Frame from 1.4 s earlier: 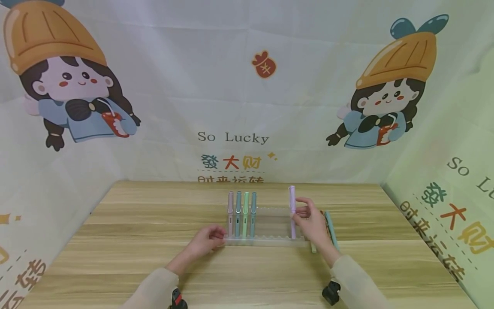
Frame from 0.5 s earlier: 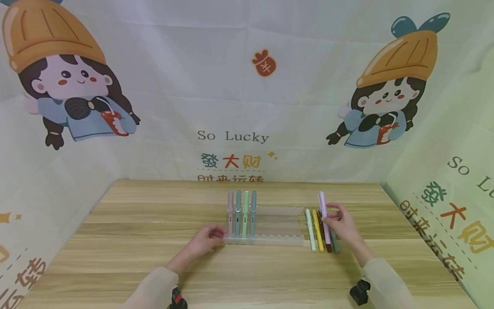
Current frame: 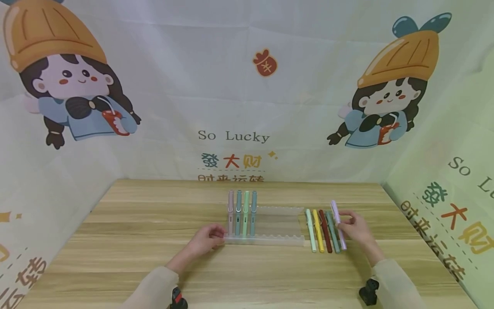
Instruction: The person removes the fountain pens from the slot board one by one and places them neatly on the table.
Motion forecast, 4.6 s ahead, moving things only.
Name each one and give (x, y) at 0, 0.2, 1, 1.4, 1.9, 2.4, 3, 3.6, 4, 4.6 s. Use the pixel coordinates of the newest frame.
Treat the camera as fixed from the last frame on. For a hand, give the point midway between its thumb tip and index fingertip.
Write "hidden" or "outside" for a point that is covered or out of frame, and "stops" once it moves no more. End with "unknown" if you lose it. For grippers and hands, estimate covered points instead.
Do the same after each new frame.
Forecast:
right hand: (326, 214) (329, 219) (327, 221) (327, 221) (326, 216) (309, 216) (282, 216) (259, 210) (251, 210) (250, 210)

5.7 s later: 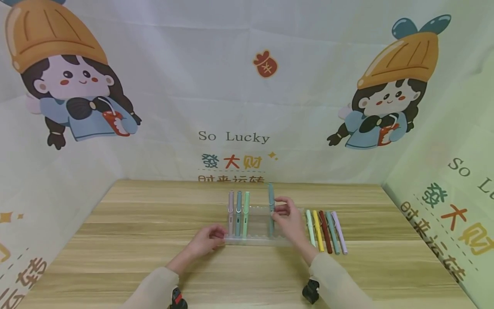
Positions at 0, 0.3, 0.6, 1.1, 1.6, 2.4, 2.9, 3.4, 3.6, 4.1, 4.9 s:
gray-blue fountain pen: (272, 209) (280, 212) (287, 216) (304, 217) (322, 220) (345, 226) (349, 230) stops
right hand: (266, 203) (273, 207) (279, 208) (296, 210) (312, 210) (332, 216) (336, 220) (335, 221) (334, 221) (334, 222) (329, 215)

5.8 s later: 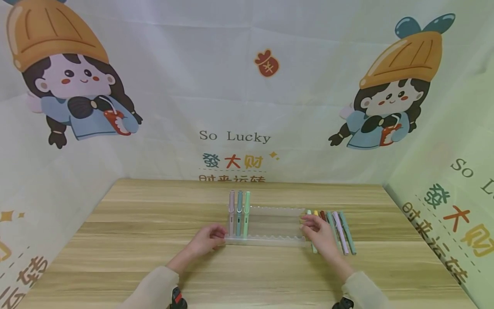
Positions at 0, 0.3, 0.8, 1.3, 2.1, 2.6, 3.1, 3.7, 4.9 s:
light green fountain pen: (247, 214) (247, 214) (247, 214) (247, 214) (247, 214) (247, 214) (249, 209) (262, 212) (309, 216)
right hand: (292, 217) (280, 217) (260, 214) (250, 212) (243, 208) (243, 208) (245, 201) (257, 203) (299, 207)

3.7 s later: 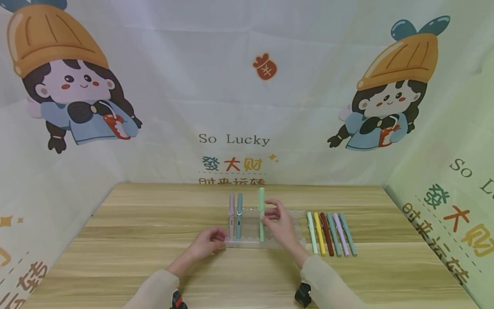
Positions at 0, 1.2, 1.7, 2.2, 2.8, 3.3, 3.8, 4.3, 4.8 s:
light green fountain pen: (262, 215) (310, 218) (331, 223) (349, 227) (358, 232) (357, 233) stops
right hand: (257, 205) (300, 209) (319, 211) (336, 215) (344, 220) (343, 221) (342, 222) (342, 221) (335, 220)

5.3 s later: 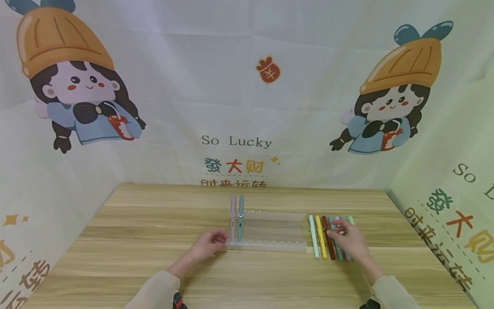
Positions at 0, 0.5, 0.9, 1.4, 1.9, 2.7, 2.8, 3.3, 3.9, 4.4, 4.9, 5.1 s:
teal-blue fountain pen: (241, 218) (241, 218) (241, 218) (241, 218) (241, 218) (241, 218) (241, 218) (241, 218) (250, 213) (267, 217) (285, 218) (296, 217)
right hand: (318, 222) (298, 223) (283, 220) (264, 217) (251, 219) (240, 213) (239, 212) (237, 211) (246, 203) (261, 207) (277, 207) (287, 207)

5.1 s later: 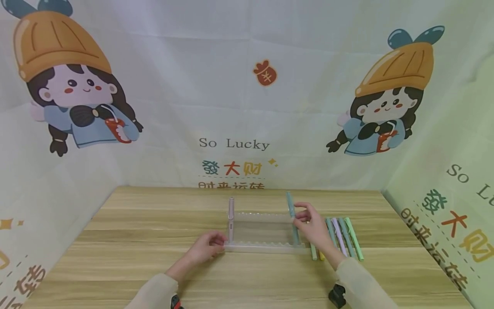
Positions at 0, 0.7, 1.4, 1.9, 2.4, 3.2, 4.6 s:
teal-blue fountain pen: (293, 219) (322, 221) (348, 229) (361, 231) (365, 239) stops
right hand: (284, 208) (311, 210) (335, 216) (347, 221) (350, 227) (348, 225) (292, 224)

